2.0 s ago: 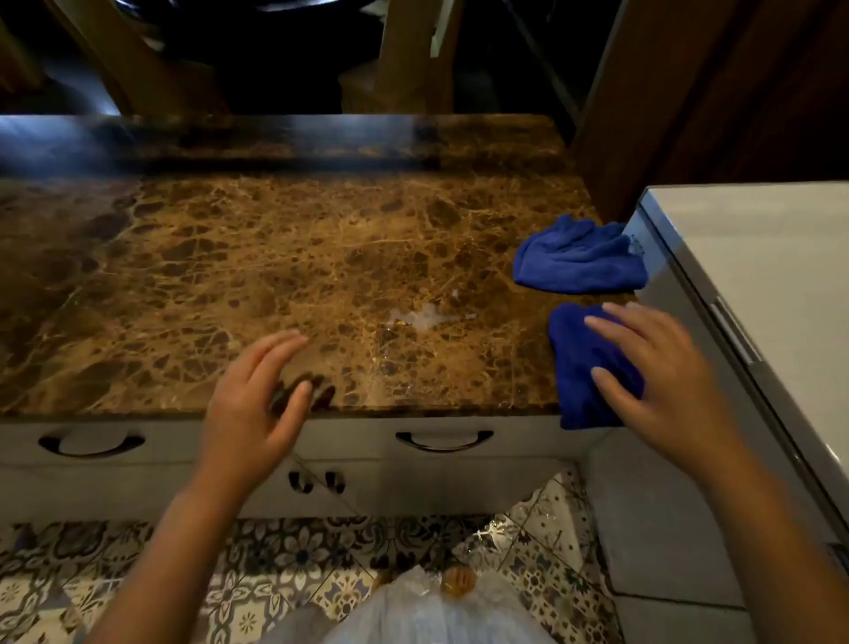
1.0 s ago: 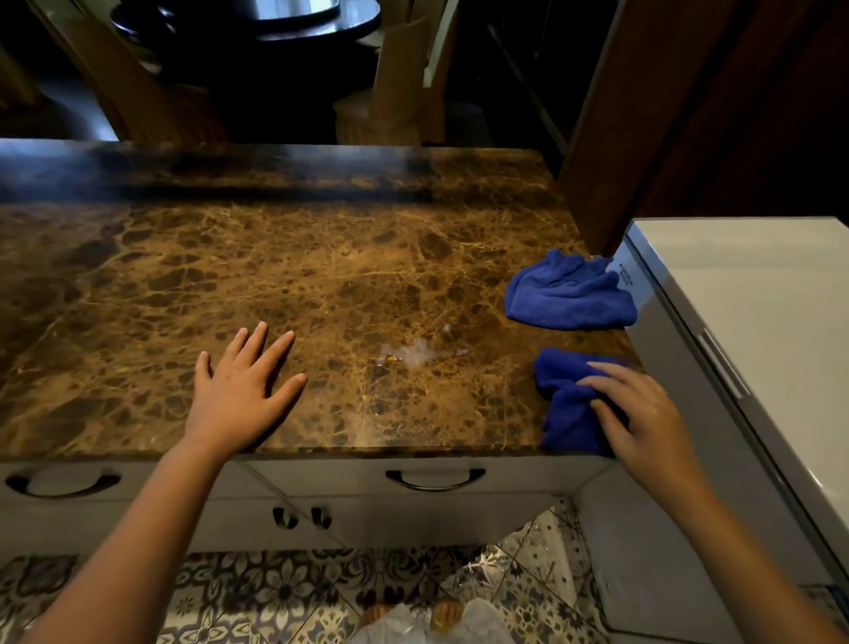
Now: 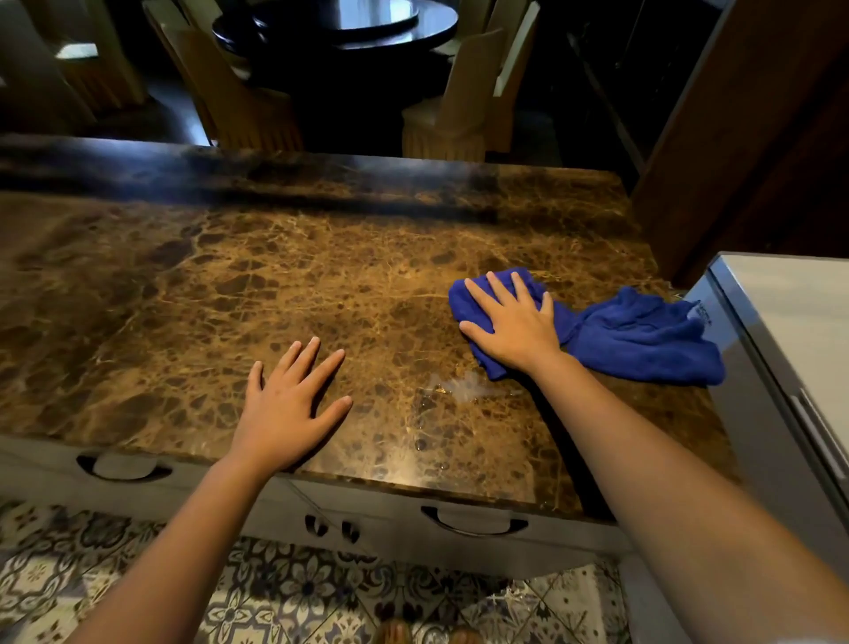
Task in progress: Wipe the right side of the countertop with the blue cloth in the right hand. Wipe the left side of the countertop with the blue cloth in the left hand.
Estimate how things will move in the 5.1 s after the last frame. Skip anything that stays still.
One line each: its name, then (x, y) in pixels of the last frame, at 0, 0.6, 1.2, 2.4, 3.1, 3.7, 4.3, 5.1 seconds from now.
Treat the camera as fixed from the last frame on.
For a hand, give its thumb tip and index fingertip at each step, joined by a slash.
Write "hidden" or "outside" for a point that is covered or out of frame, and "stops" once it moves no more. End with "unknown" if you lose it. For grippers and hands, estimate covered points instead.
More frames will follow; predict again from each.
dark blue cloth: (507, 319) (463, 493) (436, 470) (678, 467) (691, 462) stops
lighter blue cloth with loop: (643, 341) (643, 341) (643, 341) (643, 341) (643, 341) (657, 339) (633, 338) (354, 358)
left hand: (350, 394)/(343, 345) (349, 397)/(342, 346) (349, 398)/(342, 347) (349, 397)/(342, 347) (501, 364)/(505, 315) (657, 360)/(675, 320) (621, 342)/(618, 321) (347, 375)/(339, 356)
right hand: (460, 321)/(467, 278) (445, 508)/(404, 478) (408, 499)/(379, 440) (640, 452)/(646, 397) (630, 452)/(651, 388) (625, 450)/(650, 392) (628, 450)/(649, 388) (574, 429)/(576, 391)

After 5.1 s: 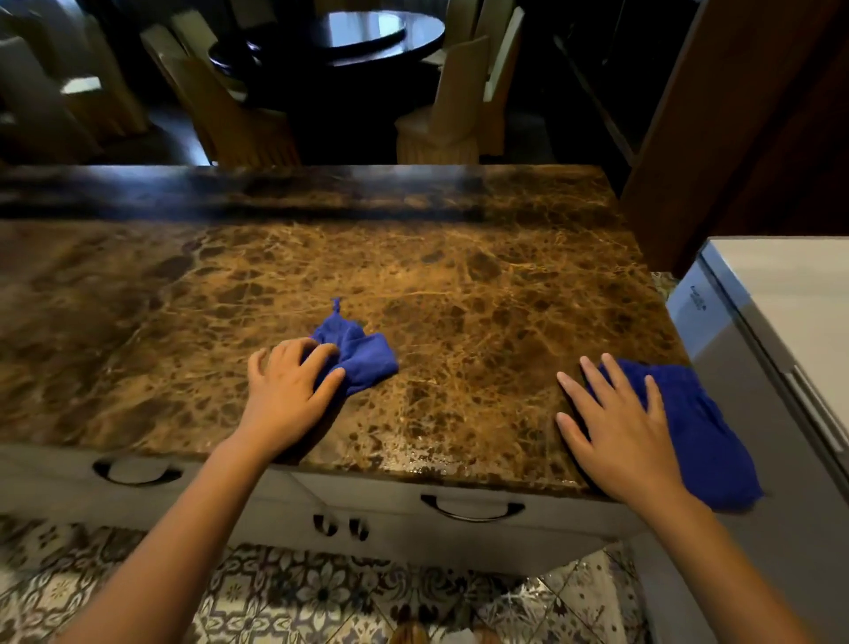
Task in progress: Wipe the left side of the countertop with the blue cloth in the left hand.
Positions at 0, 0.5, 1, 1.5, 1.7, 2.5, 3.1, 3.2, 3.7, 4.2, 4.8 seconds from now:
lighter blue cloth with loop: (348, 355) (346, 322) (346, 314) (407, 417) (404, 443) (329, 328) (450, 359) (452, 397) (443, 478) (382, 308) (472, 295)
left hand: (341, 370)/(334, 354) (354, 308)/(351, 276) (377, 325)/(379, 289) (429, 453)/(449, 404) (424, 484)/(446, 434) (360, 338)/(361, 305) (473, 387)/(491, 348) (475, 425)/(497, 384) (447, 521)/(484, 486) (391, 325)/(390, 295) (497, 308)/(505, 281)
right hand: (559, 409)/(562, 375) (560, 409)/(563, 376) (577, 408)/(587, 366) (582, 407)/(587, 368) (583, 407)/(588, 368) (583, 407)/(587, 369) (583, 407)/(587, 369) (583, 406)/(587, 368) (585, 408)/(589, 367) (584, 408)/(587, 369) (592, 406)/(589, 369)

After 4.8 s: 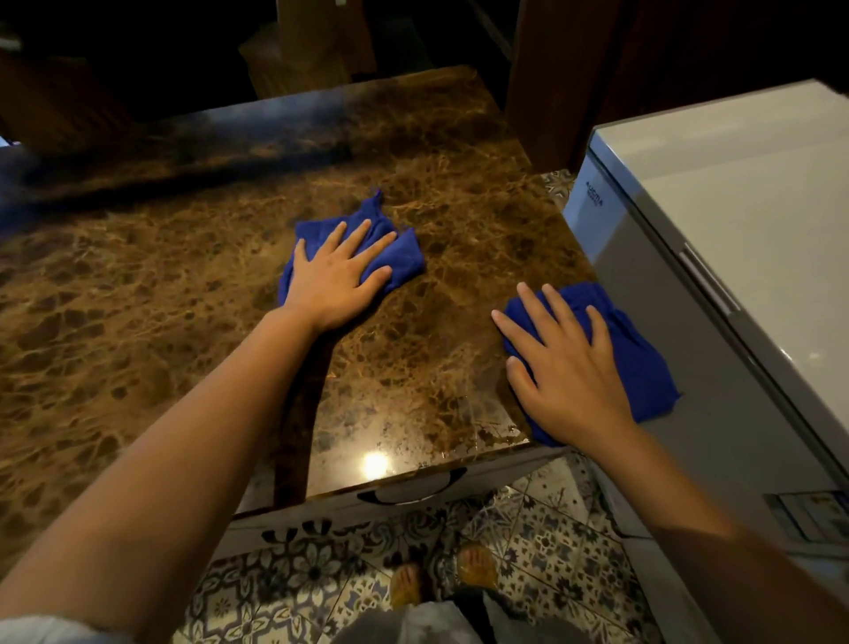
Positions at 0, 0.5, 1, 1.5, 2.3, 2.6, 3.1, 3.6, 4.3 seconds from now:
lighter blue cloth with loop: (356, 256) (438, 381) (455, 417) (443, 475) (448, 312) (480, 258) (513, 239) (551, 234) (536, 245)
left hand: (388, 266)/(391, 230) (484, 412)/(494, 358) (506, 462)/(517, 395) (448, 516)/(488, 478) (449, 340)/(462, 300) (493, 278)/(497, 247) (499, 267)/(512, 232) (537, 258)/(553, 219) (330, 344)/(323, 326)
right hand: (510, 354)/(500, 311) (523, 353)/(504, 306) (525, 342)/(523, 290) (530, 343)/(525, 290) (530, 346)/(524, 291) (530, 344)/(525, 292) (530, 347)/(527, 294) (529, 345)/(526, 292) (525, 338)/(521, 280)

